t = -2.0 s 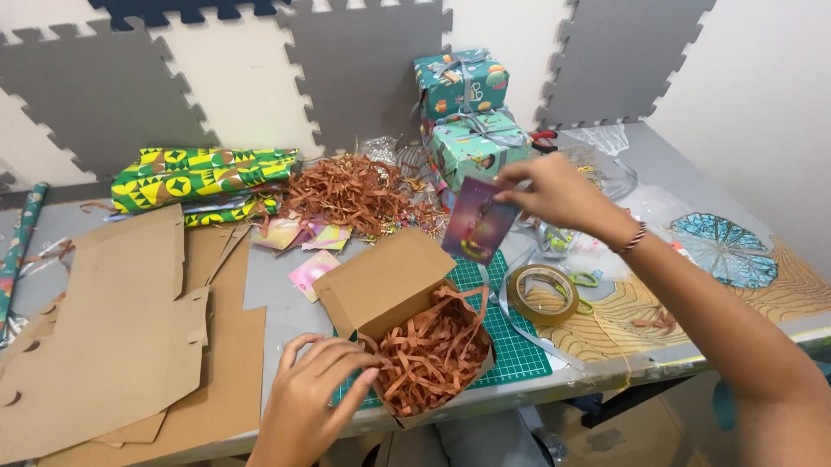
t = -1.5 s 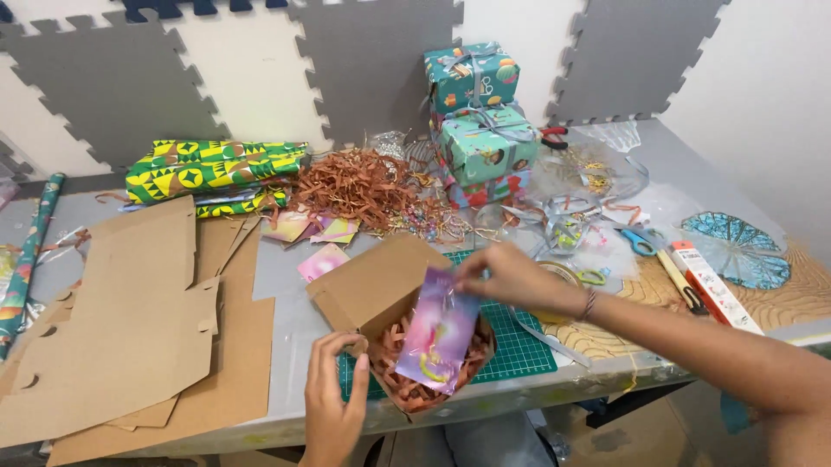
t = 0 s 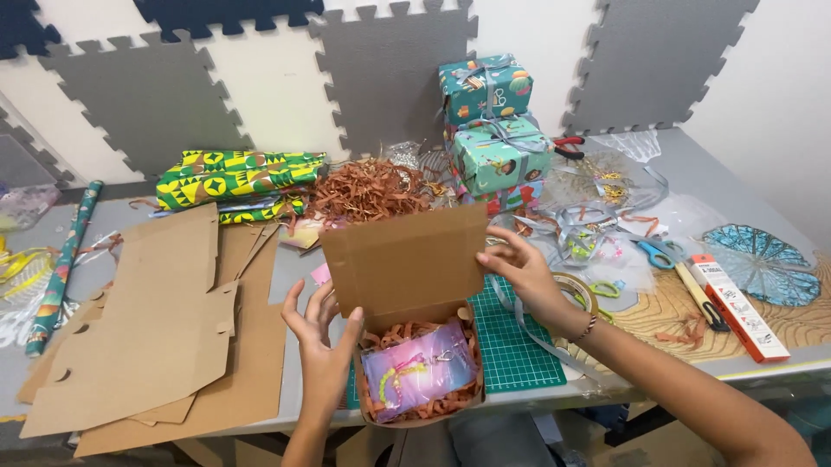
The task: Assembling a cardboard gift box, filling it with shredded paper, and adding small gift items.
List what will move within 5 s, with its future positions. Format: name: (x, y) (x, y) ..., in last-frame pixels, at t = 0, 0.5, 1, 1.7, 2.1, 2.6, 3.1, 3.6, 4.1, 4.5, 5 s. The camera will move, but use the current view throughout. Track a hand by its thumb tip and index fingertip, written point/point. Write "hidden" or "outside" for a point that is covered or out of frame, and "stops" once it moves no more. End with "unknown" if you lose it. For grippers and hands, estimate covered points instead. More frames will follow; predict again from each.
brown cardboard gift box: (413, 318) (427, 361) (418, 355) (427, 326) (423, 330) (425, 329) (425, 332) (422, 330) (418, 329) (410, 331) (408, 337)
left hand: (355, 312)/(307, 283) (369, 435)/(353, 450) (461, 420)/(460, 422) (439, 384)/(434, 393) (447, 394)/(445, 400) (440, 399)/(429, 387) (450, 421)/(441, 403) (485, 441)/(439, 388) (445, 394)/(434, 385) (440, 395)/(445, 406) (445, 399)/(448, 399)
right hand: (483, 257)/(480, 233) (507, 378)/(500, 375) (494, 386)/(488, 378) (477, 377)/(477, 381) (461, 394)/(466, 391) (447, 401)/(457, 399) (449, 403)/(456, 398) (464, 380)/(455, 383) (451, 383)/(462, 374) (447, 391)/(444, 351) (458, 398)/(440, 360)

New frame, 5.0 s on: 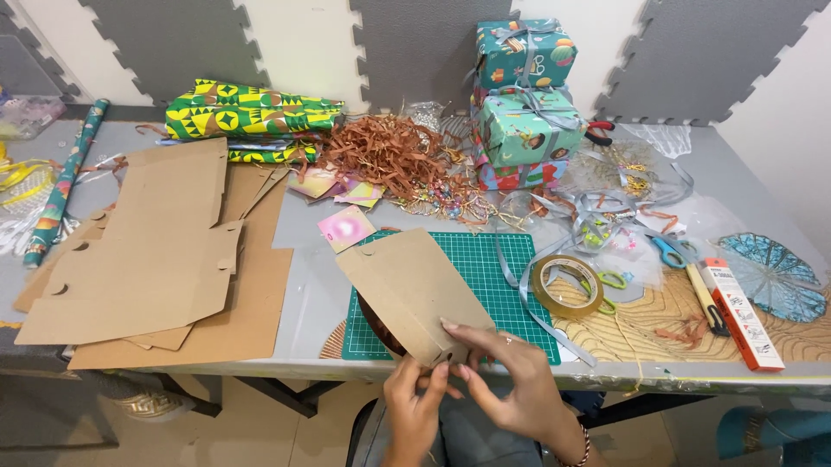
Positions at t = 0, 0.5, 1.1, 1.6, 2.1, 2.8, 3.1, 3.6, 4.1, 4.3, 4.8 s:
brown cardboard gift box: (415, 298) (415, 299) (410, 302) (406, 307) (418, 310) (435, 311) (431, 309) (441, 309) (436, 309) (434, 305) (433, 315)
left hand: (443, 364)/(445, 365) (441, 366)/(428, 337) (446, 375)/(444, 364) (453, 394)/(450, 368) (360, 364)/(353, 335) (389, 357)/(406, 351) (411, 359)/(408, 355) (424, 364)/(418, 364) (423, 370)/(424, 366) (429, 369)/(423, 364) (435, 381)/(428, 378)
right hand: (461, 364)/(449, 325) (455, 364)/(451, 331) (456, 365)/(456, 351) (465, 359)/(463, 345) (487, 373)/(477, 363) (439, 372)/(433, 376) (441, 362)/(441, 368) (440, 362)/(444, 395) (439, 358)/(445, 369) (443, 358)/(434, 359) (442, 367)/(439, 378)

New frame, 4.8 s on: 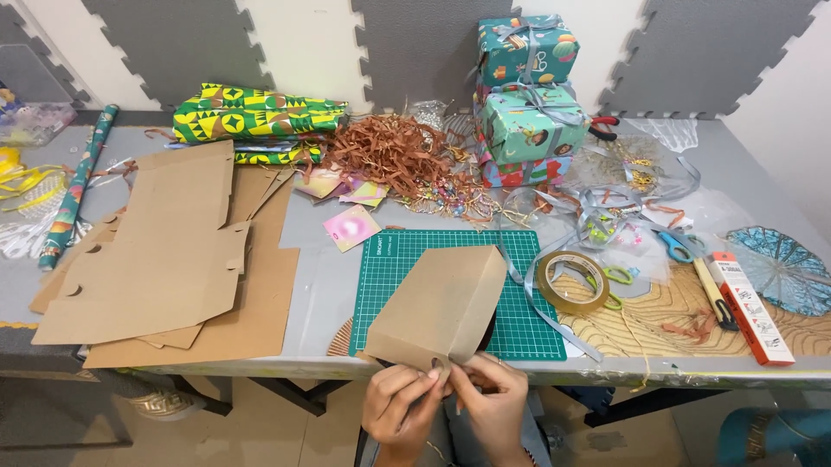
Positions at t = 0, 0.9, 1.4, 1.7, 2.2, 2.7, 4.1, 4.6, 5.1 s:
brown cardboard gift box: (439, 311) (433, 300) (442, 300) (443, 297) (447, 297) (448, 298) (456, 316) (453, 314) (453, 308)
left hand: (442, 377)/(435, 373) (373, 342)/(356, 319) (395, 332)/(393, 310) (399, 345)/(383, 322) (410, 365)/(403, 341) (375, 342)/(377, 354) (401, 363)/(393, 376) (383, 364)/(396, 359) (378, 372)/(397, 362)
right hand: (448, 363)/(445, 373) (448, 360)/(434, 312) (466, 308)/(452, 297) (464, 301)/(451, 291) (461, 303)/(450, 294) (454, 322)/(437, 312) (411, 352)/(421, 369) (412, 352)/(418, 369) (406, 348)/(411, 361)

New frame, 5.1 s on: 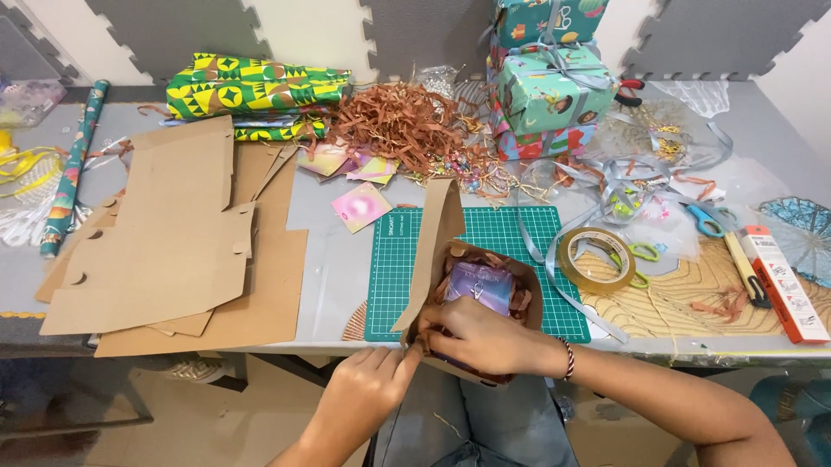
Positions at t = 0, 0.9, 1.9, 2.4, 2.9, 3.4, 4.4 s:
left hand: (393, 358)/(412, 349) (402, 350)/(419, 353) (422, 371)/(411, 362) (451, 369)/(448, 369) (444, 363)/(445, 367) (475, 370)/(471, 368) (455, 353)/(453, 352)
right hand: (422, 336)/(428, 349) (424, 344)/(422, 345) (470, 380)/(460, 367) (482, 379)/(506, 374) (473, 361)/(483, 358) (478, 351)/(491, 364) (469, 345)/(474, 348)

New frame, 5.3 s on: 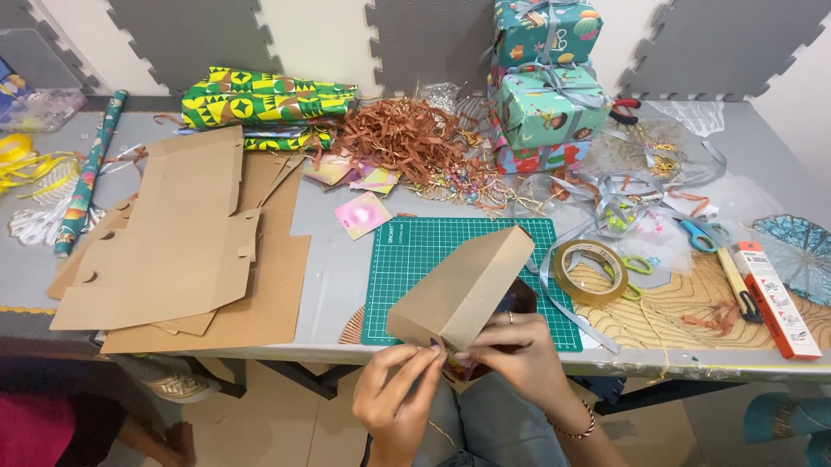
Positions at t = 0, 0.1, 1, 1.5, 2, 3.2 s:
left hand: (441, 353)/(436, 349) (438, 353)/(433, 349) (433, 352)/(428, 368) (442, 369)/(438, 362) (442, 374)/(438, 370) (444, 375)/(462, 368)
right hand: (462, 346)/(459, 349) (456, 349)/(456, 353) (452, 359)/(445, 351) (453, 351)/(451, 356) (454, 354)/(450, 354) (457, 335)/(455, 350)

